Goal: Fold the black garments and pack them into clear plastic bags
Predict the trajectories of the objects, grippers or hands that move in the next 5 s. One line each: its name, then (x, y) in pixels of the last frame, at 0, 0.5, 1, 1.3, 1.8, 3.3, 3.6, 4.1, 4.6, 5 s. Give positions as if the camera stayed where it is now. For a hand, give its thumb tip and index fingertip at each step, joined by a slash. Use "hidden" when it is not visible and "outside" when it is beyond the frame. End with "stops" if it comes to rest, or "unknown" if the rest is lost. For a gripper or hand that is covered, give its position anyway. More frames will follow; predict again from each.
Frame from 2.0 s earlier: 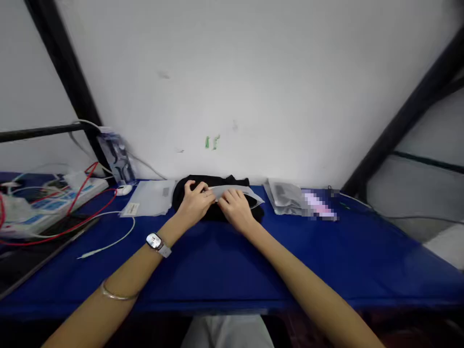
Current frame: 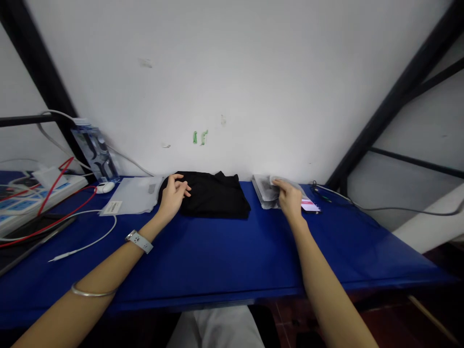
clear plastic bag packed with black garment: (281, 188) (265, 185) (266, 185) (268, 185) stops
black garment: (210, 195) (210, 195) (210, 195) (210, 195) (210, 195) (205, 193) (206, 190) (210, 192) (209, 195) (210, 208)
left hand: (186, 182)/(184, 178) (192, 184)/(190, 181) (195, 187)/(194, 184) (196, 189)/(194, 185) (197, 191)/(196, 187) (176, 169)/(178, 170) (171, 166)/(171, 164) (176, 180)/(174, 180) (171, 157)/(160, 156) (161, 191)/(157, 188)
right hand: (282, 188)/(272, 182) (267, 198)/(259, 193) (263, 199)/(262, 186) (262, 199)/(260, 187) (261, 200)/(263, 186) (229, 175)/(224, 171) (244, 170)/(241, 176) (254, 171)/(253, 169) (258, 151)/(261, 150) (260, 186)/(261, 185)

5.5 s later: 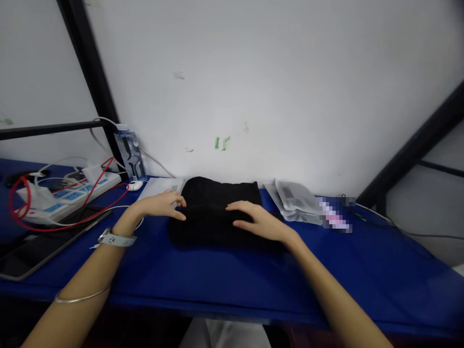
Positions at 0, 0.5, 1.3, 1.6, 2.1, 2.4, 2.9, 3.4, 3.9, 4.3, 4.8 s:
black garment: (221, 225) (215, 219) (231, 229) (228, 222) (231, 219) (228, 217) (223, 228) (222, 226) (251, 203) (232, 211) (233, 207)
clear plastic bag with white label: (161, 189) (161, 189) (161, 189) (161, 189) (161, 189) (161, 189) (158, 196) (161, 197) (190, 202) (202, 207) (199, 208)
left hand: (185, 218)/(186, 209) (201, 185)/(198, 184) (229, 217)/(211, 221) (214, 203)/(206, 204) (233, 199)/(229, 192) (225, 179)/(221, 181) (182, 193)/(172, 196) (177, 187)/(175, 189) (206, 208)/(206, 210) (223, 215)/(224, 215) (222, 205)/(220, 212)
right hand: (235, 222)/(227, 210) (222, 223)/(215, 215) (240, 225)/(241, 228) (246, 208)/(244, 213) (252, 200)/(249, 204) (251, 200)/(245, 203) (222, 255)/(219, 219) (222, 242)/(217, 215) (258, 199)/(253, 196) (242, 216)/(232, 205) (243, 219)/(230, 198)

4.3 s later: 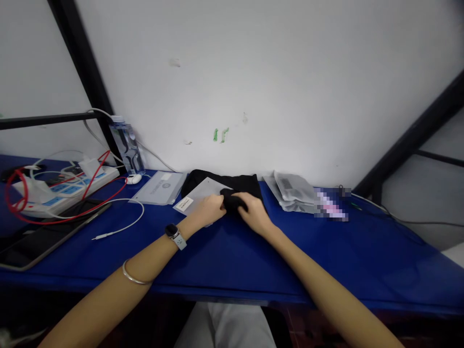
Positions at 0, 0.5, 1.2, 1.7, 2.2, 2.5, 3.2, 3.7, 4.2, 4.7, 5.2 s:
black garment: (232, 202) (233, 198) (232, 199) (228, 205) (224, 214) (221, 221) (223, 225) (235, 201) stops
clear plastic bag with white label: (202, 197) (200, 199) (205, 199) (203, 199) (217, 208) (204, 225) (211, 226) (246, 196) (245, 193) (240, 192) (239, 192)
left hand: (223, 206)/(224, 207) (222, 197)/(220, 204) (223, 191)/(226, 197) (219, 189)/(227, 190) (228, 183)/(231, 186) (218, 191)/(216, 197) (239, 200)/(242, 200) (229, 208)/(231, 200) (219, 200)/(221, 204) (216, 196)/(216, 200) (216, 197)/(217, 201)
right hand: (242, 207)/(231, 196) (243, 210)/(229, 190) (232, 201)/(224, 192) (220, 208)/(208, 202) unknown

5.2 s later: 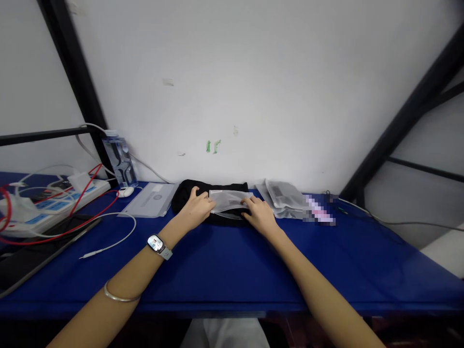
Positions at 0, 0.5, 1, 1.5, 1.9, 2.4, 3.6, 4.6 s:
black garment: (229, 208) (230, 205) (226, 204) (225, 202) (222, 199) stops
clear plastic bag with white label: (231, 201) (228, 199) (227, 199) (231, 199) (227, 198) (218, 196) stops
left hand: (209, 206)/(210, 211) (211, 206)/(211, 210) (211, 206)/(211, 210) (213, 205)/(212, 207) (210, 201)/(210, 203) (204, 202)/(207, 201) (211, 204)/(214, 206) (210, 200)/(213, 202)
right hand: (244, 212)/(242, 203) (248, 211)/(239, 200) (233, 211)/(229, 198) (218, 211)/(216, 205) (227, 204)/(227, 207) (226, 208)/(224, 198) (227, 204)/(227, 198) (230, 201)/(229, 204)

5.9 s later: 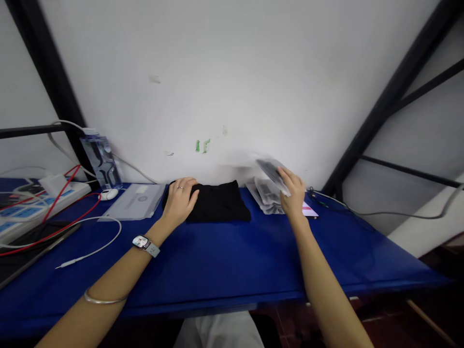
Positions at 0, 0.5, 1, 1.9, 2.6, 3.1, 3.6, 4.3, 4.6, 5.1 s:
black garment: (210, 201) (209, 200) (216, 225) (211, 208) (203, 222) (200, 217) (213, 218) (202, 212) (214, 216) (208, 216)
clear plastic bag with white label: (274, 174) (274, 191) stops
left hand: (197, 191)/(199, 185) (200, 213)/(203, 206) (194, 202)/(198, 197) (178, 183)/(179, 184) (173, 217)/(169, 213) (185, 188)/(179, 183) (195, 195)/(190, 197) (189, 191)/(188, 187) (226, 193)/(217, 189) (172, 187)/(169, 189)
right hand: (282, 187)/(275, 168) (254, 200)/(257, 180) (236, 205)/(230, 202) (251, 190)/(250, 188) (215, 219)/(207, 207) (203, 225)/(196, 215) (233, 196)/(227, 196) (235, 194)/(230, 195) (237, 190)/(233, 191) (210, 210)/(208, 198)

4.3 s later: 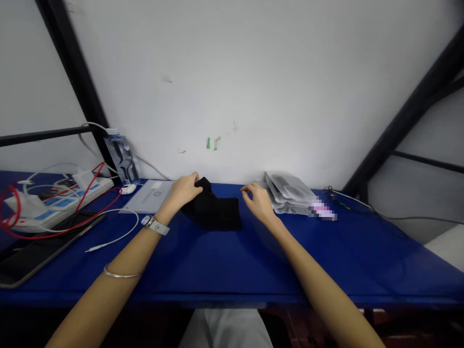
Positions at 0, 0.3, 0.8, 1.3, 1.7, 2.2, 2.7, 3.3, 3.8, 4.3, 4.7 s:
black garment: (212, 209) (223, 213) (217, 213) (224, 215) (226, 205) (219, 202) (220, 208) (221, 206) (231, 197) (213, 212) (197, 247)
clear plastic bag with printed logo: (149, 196) (149, 196) (149, 196) (150, 196) (184, 204) (192, 204) (193, 203) (194, 207) (201, 203) (190, 235) (183, 239)
left hand: (200, 188)/(199, 184) (236, 191)/(227, 187) (184, 184)/(181, 186) (170, 195)/(169, 196) (204, 208)/(201, 209) (211, 202)/(212, 205) (211, 198)/(213, 203) (214, 198)/(216, 205) (220, 202)/(222, 207) (204, 196)/(204, 200) (212, 202)/(211, 206)
right hand: (245, 192)/(240, 192) (248, 188)/(243, 189) (220, 207)/(218, 195) (221, 237)/(216, 206) (226, 213)/(222, 199) (226, 208)/(220, 194) (221, 218)/(212, 204) (212, 214)/(205, 209) (212, 211)/(212, 202) (206, 235)/(197, 219) (193, 255)/(173, 244)

